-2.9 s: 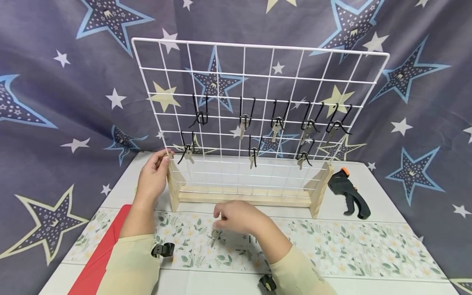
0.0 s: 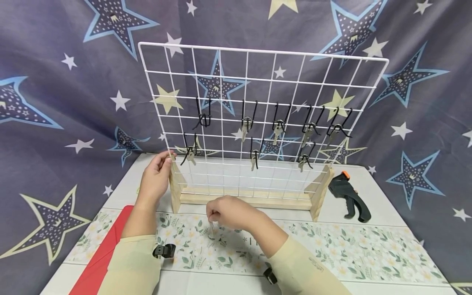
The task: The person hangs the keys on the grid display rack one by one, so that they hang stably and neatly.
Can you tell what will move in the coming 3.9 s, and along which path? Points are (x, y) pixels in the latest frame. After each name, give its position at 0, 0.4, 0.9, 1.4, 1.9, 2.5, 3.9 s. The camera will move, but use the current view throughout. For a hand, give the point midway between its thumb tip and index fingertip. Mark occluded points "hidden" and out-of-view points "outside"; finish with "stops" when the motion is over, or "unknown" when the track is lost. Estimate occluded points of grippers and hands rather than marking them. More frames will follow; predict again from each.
silver key on a ring: (212, 226) (210, 219) (209, 214) (209, 196) (206, 183) (202, 164) (195, 140)
right hand: (207, 218) (205, 213) (203, 203) (205, 185) (205, 172) (204, 153) (195, 132)

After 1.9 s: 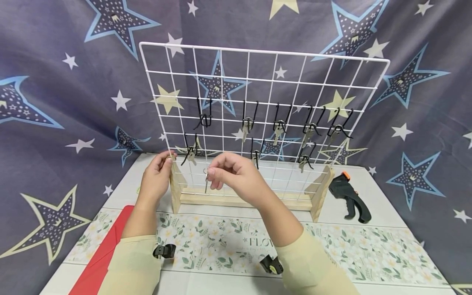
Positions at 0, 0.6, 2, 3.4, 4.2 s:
silver key on a ring: (206, 183) (202, 164) (195, 140) (204, 130) (205, 124)
right hand: (205, 172) (204, 153) (196, 132) (202, 121) (200, 130)

